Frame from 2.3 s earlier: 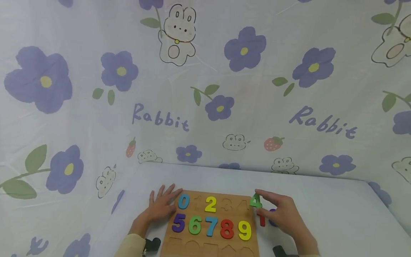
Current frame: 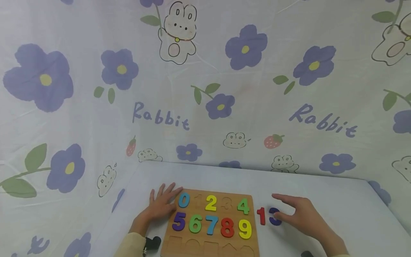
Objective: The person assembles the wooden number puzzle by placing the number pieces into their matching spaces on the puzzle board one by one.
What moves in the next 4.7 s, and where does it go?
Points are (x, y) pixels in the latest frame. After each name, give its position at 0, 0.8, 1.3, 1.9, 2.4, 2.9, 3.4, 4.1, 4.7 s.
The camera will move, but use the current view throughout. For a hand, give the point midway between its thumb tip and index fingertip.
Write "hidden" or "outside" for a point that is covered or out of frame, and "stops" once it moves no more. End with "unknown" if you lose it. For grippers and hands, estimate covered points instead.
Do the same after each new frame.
purple wooden number 3: (275, 216) (275, 217) (275, 217) (263, 202) (244, 194) (232, 198) (228, 202) stops
right hand: (269, 198) (270, 209) (271, 209) (261, 195) (244, 187) (231, 191) (227, 195) (227, 196) (245, 194)

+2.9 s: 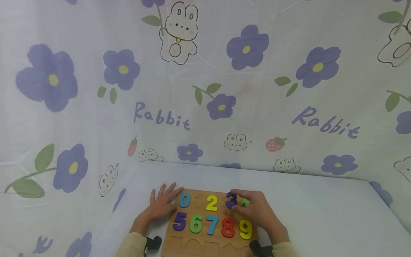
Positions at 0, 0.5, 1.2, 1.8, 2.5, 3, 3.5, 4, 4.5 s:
red wooden number 1: (262, 218) (262, 218) (262, 218) (262, 218) (262, 218) (263, 216) (259, 207) (229, 194) (207, 192)
right hand: (232, 193) (228, 196) (228, 197) (245, 196) (258, 206) (258, 208) (255, 197) (229, 186) (209, 185)

